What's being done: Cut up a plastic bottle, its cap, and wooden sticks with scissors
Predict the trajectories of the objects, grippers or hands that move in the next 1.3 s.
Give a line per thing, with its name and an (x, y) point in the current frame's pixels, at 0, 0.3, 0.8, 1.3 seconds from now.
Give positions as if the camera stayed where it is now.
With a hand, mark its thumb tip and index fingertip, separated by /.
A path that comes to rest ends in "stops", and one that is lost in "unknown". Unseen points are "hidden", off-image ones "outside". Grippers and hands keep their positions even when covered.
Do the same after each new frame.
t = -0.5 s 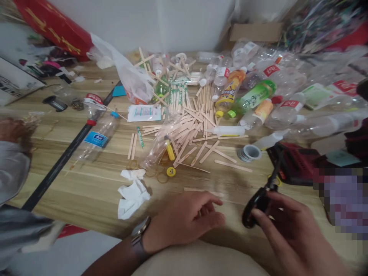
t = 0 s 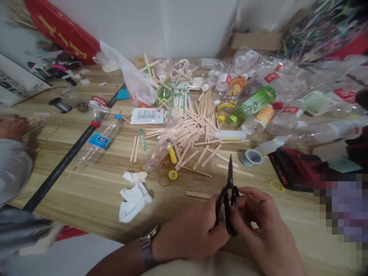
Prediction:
black scissors: (229, 193) (233, 198) (234, 200) (240, 194)
left hand: (224, 224)/(238, 213) (222, 228)/(237, 223) (234, 224)/(230, 242) (195, 210)/(197, 202)
right hand: (231, 205)/(236, 192) (240, 201)/(241, 193) (232, 196)/(218, 177) (231, 194)/(233, 194)

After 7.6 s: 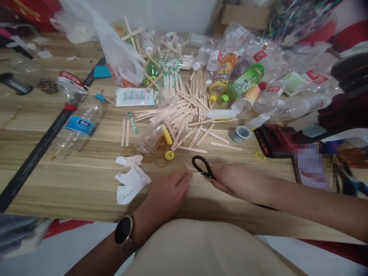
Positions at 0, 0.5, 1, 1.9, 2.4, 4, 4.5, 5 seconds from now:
black scissors: hidden (229, 175) (239, 179) (224, 179) (223, 177) (227, 174) (223, 165) (225, 173)
wooden craft stick: (194, 172) (201, 177) (205, 165) (203, 163) (204, 164) (204, 159) (201, 157) hidden
left hand: (187, 186)/(191, 175) (190, 178)/(190, 179) (197, 168)/(195, 174) (201, 171)/(202, 181) (200, 172)/(200, 183) (190, 178)/(196, 174) (189, 174)/(195, 174) unknown

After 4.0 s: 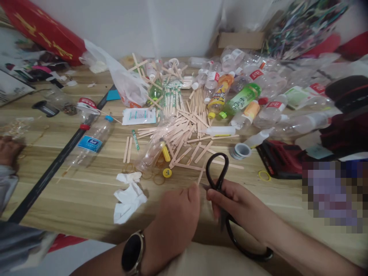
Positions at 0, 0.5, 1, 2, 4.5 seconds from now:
black scissors: (221, 198) (217, 187) (219, 196) (215, 197) (214, 186)
right hand: (207, 189)/(214, 211) (206, 186)/(211, 202) (211, 188)/(212, 196) (211, 189)/(211, 199) (206, 187)/(210, 199)

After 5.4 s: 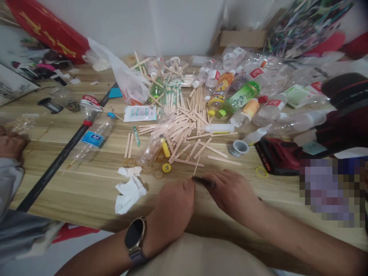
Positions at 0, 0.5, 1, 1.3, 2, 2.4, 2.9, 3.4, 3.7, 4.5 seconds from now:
black scissors: (209, 183) (212, 179) (213, 181) (209, 187) (217, 186) (232, 193) (220, 195) (221, 196) (222, 197) (215, 201)
left hand: (183, 188)/(189, 191) (184, 187)/(191, 189) (184, 185)/(189, 186) (187, 183)/(191, 183) (193, 174)/(193, 195) (193, 179)/(201, 189) (190, 183)/(194, 198) (191, 185)/(195, 197) (191, 187)/(195, 198) (192, 192)/(195, 195)
right hand: (205, 181)/(207, 191) (205, 180)/(206, 191) (201, 179)/(208, 195) (206, 178)/(204, 187) (201, 182)/(208, 199) (215, 189)/(215, 204) (209, 190)/(205, 190) (209, 192)/(206, 195) (210, 192)/(205, 192) (216, 195)/(207, 193)

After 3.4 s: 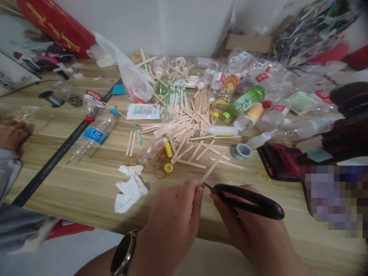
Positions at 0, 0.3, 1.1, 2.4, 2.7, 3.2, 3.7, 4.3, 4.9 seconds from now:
black scissors: (229, 200) (230, 201) (221, 204) (212, 185) (217, 196) (216, 191) (220, 183) (218, 193) (220, 188)
wooden craft stick: (205, 177) (205, 179) (204, 178) (194, 175) (195, 171) (196, 171) (189, 166) (196, 171) (199, 175)
left hand: (197, 186)/(200, 199) (197, 189)/(200, 201) (198, 194)/(199, 197) (187, 182)/(189, 187) (187, 181)/(190, 181) (191, 180)/(192, 179) (181, 169)/(185, 167) (193, 176)/(193, 191) (195, 183)/(195, 182)
right hand: (217, 195)/(212, 198) (217, 195)/(211, 195) (223, 199)/(213, 196) (203, 182)/(206, 199) (201, 178)/(210, 203) (198, 178)/(210, 201) (209, 180)/(211, 196) (222, 182)/(212, 180) (211, 183)/(212, 197)

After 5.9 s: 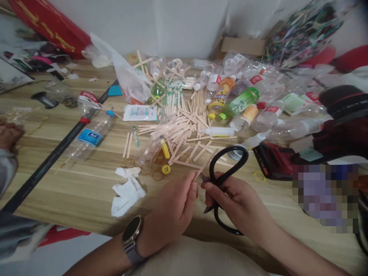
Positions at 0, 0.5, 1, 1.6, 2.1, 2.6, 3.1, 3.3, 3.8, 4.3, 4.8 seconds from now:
black scissors: (218, 188) (224, 188) (224, 197) (233, 183) (227, 194) (241, 190) (247, 204) (235, 207) (222, 193) (211, 192) (200, 184)
wooden craft stick: (198, 173) (202, 173) (214, 185) (217, 179) (215, 189) (215, 167) (210, 173) (208, 175) (206, 174) (190, 173) (208, 174)
left hand: (194, 183)/(202, 174) (203, 180)/(211, 171) (198, 174)/(208, 177) (212, 179)/(196, 198) (212, 185)/(191, 200) (208, 170)/(197, 192) (201, 184)/(204, 196) (199, 186)/(202, 199) (197, 188)/(198, 185) (178, 183)/(184, 183) (199, 183)/(198, 193)
right hand: (204, 182)/(209, 203) (208, 179)/(215, 199) (210, 189)/(210, 199) (214, 183)/(216, 194) (213, 194)/(216, 206) (220, 179)/(215, 177) (223, 194)/(218, 191) (221, 194)/(216, 189) (209, 188)/(212, 207) (207, 192)/(205, 192) (203, 173)/(204, 185)

